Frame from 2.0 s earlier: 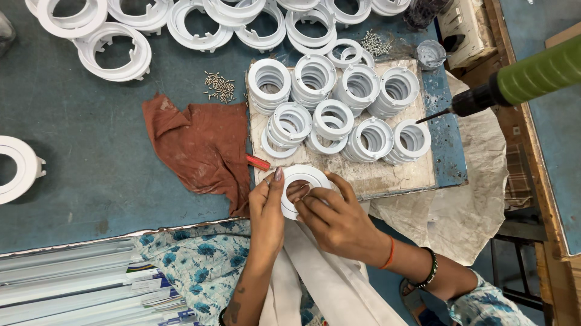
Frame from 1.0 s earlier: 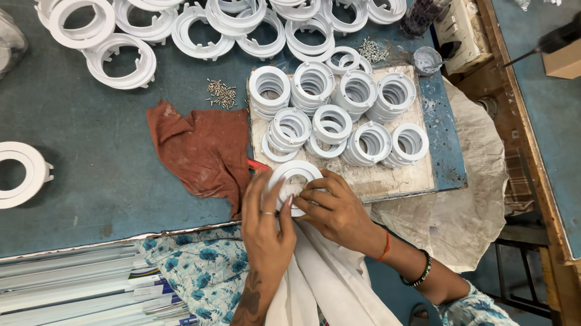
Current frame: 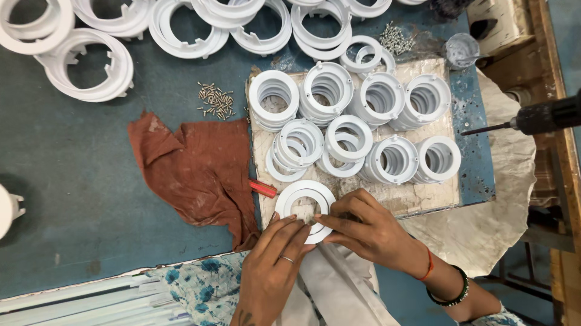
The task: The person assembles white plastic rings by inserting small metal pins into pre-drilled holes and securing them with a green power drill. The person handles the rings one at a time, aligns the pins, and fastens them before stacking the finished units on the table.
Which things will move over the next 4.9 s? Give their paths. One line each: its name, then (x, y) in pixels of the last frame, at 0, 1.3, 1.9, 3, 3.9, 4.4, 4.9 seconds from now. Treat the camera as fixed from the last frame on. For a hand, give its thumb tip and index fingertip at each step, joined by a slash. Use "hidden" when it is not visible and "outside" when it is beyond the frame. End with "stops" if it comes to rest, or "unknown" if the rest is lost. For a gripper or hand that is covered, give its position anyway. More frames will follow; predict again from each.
white plastic ring assembly: (305, 211) (310, 209) (312, 211) (315, 210) (323, 239) (318, 236) (319, 232)
left hand: (309, 248)/(306, 225) (314, 240)/(311, 225) (318, 245)/(314, 227) (320, 238)/(313, 221) (308, 240)/(311, 233) (295, 214)/(309, 225) (310, 228)/(300, 200)
right hand: (326, 243)/(316, 216) (333, 229)/(318, 211) (328, 235)/(318, 211) (326, 233)/(317, 212) (340, 233)/(326, 240) (322, 223)/(316, 204) (325, 215)/(321, 199)

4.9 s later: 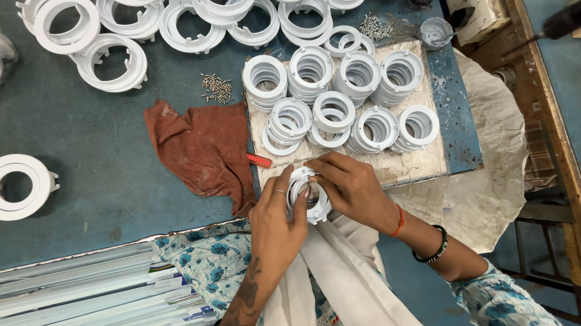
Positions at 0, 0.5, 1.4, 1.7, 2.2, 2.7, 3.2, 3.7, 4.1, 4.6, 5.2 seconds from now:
white plastic ring assembly: (309, 195) (310, 196) (308, 185) (307, 184) (310, 185) (312, 185) (313, 184) (328, 176) (350, 172) (356, 176) (353, 176)
left hand: (299, 190)/(290, 166) (297, 190)/(292, 170) (296, 190)/(289, 161) (295, 188)/(289, 161) (296, 184)/(291, 162) (301, 183)/(295, 161) (302, 181)/(296, 160) (313, 174)/(313, 176) (337, 175)/(337, 174) (344, 179)/(343, 176) (340, 174)/(340, 175)
right hand: (314, 180)/(309, 165) (314, 189)/(310, 166) (308, 176)/(308, 156) (309, 176)/(307, 157) (310, 176)/(307, 160) (315, 174)/(315, 161) (315, 172)/(317, 159) (341, 174)/(339, 163) (361, 179)/(359, 169) (361, 176)/(361, 158) (360, 178)/(362, 157)

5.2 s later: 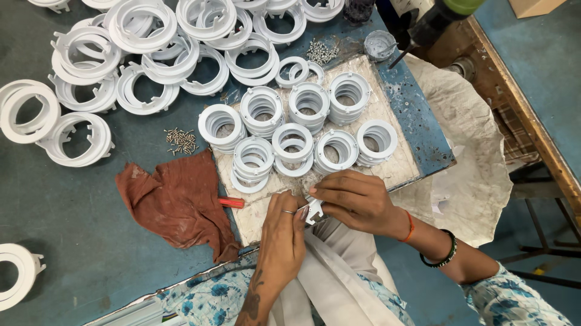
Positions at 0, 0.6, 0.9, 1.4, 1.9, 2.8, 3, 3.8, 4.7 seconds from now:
green power drill: (442, 16) outside outside (521, 198) (462, 199) (432, 198) (431, 199) (361, 212) (371, 210)
left hand: (300, 208)/(302, 208) (306, 206)/(306, 207) (308, 209)/(309, 211) (311, 210)/(309, 210) (313, 213)/(309, 205) (316, 216)/(311, 205) (317, 217)/(312, 206) (319, 212)/(313, 201) (318, 211)/(313, 204)
right hand: (319, 209)/(314, 189) outside outside outside outside/(542, 160) (573, 231)/(474, 155) (570, 231)/(472, 152) (450, 222)/(410, 200) (495, 212)/(424, 155)

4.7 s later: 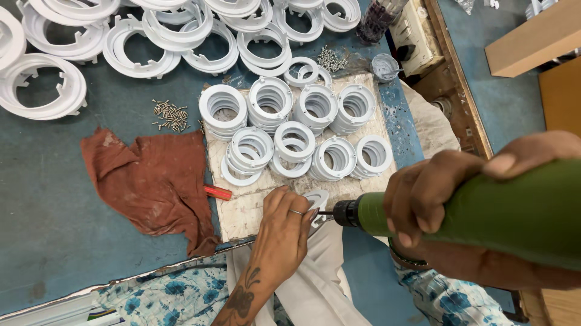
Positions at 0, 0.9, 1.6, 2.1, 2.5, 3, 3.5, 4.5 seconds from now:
white plastic ring assembly: (316, 206) (314, 204) (315, 199) (310, 205) (290, 212) (295, 233) (291, 231) (285, 205)
green power drill: (472, 213) (458, 219) (422, 183) (539, 159) outside stops
left hand: (310, 213)/(307, 206) (309, 209)/(306, 205) (307, 202)/(304, 201) (296, 205)/(294, 207) (250, 197)/(276, 196) (253, 208)/(278, 206) (278, 239)/(273, 199) (246, 209)/(269, 201)
right hand: (561, 226)/(496, 167) (497, 227)/(482, 186) (450, 223)/(466, 176) outside/(550, 109) outside (311, 226)/(309, 193) (304, 213)/(300, 186) (311, 219)/(310, 200)

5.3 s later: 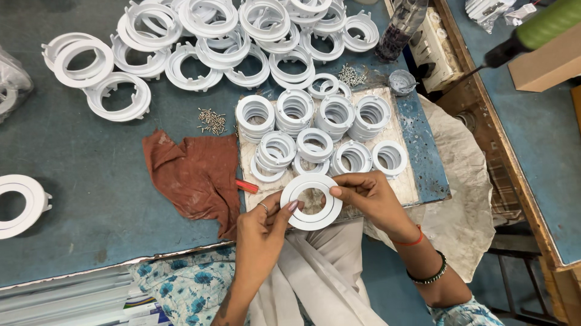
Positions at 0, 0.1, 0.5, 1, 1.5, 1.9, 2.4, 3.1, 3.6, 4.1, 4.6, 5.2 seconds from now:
white plastic ring assembly: (311, 201) (312, 201) (313, 197) (320, 191) (332, 197) (336, 192) (336, 191) (334, 190) (333, 190) (333, 191) (332, 190) (307, 200)
green power drill: (540, 30) (540, 30) (540, 30) (540, 30) (540, 30) (564, 45) (466, 69) (435, 120) (438, 131) (445, 141) (485, 136) (575, 70)
left hand: (292, 204)/(295, 193) (291, 203)/(295, 193) (293, 199)/(293, 186) (310, 199)/(312, 185) (320, 205)/(321, 195) (334, 201)/(331, 192) (338, 198)/(333, 190) (337, 198)/(332, 190) (337, 198)/(331, 190) (335, 197)/(328, 188) (329, 197)/(327, 192) (274, 190)/(300, 189)
right hand: (333, 191)/(324, 184) (333, 190)/(324, 183) (334, 190)/(326, 182) (338, 199)/(334, 185) (568, 88)/(557, 63) outside outside/(518, 124) outside/(485, 137) outside/(481, 139) outside/(463, 147) outside/(513, 123) (349, 183)/(353, 158)

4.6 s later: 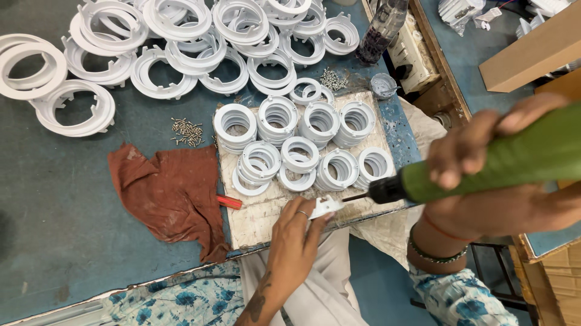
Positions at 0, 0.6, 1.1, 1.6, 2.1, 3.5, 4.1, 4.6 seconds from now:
white plastic ring assembly: (326, 207) (300, 220) (284, 230) (264, 214) (240, 215) outside outside outside
green power drill: (490, 165) outside outside outside outside hidden hidden hidden
left hand: (323, 215)/(321, 209) (266, 213)/(292, 208) (255, 226)/(277, 221) (253, 236)/(251, 211) (228, 236)/(223, 209) outside outside outside
right hand: outside/(508, 144) (347, 206)/(350, 179) (307, 217)/(300, 197) (294, 209)/(283, 187) (265, 209)/(256, 188) (232, 205)/(224, 199) (231, 212)/(223, 204) (230, 213)/(222, 207)

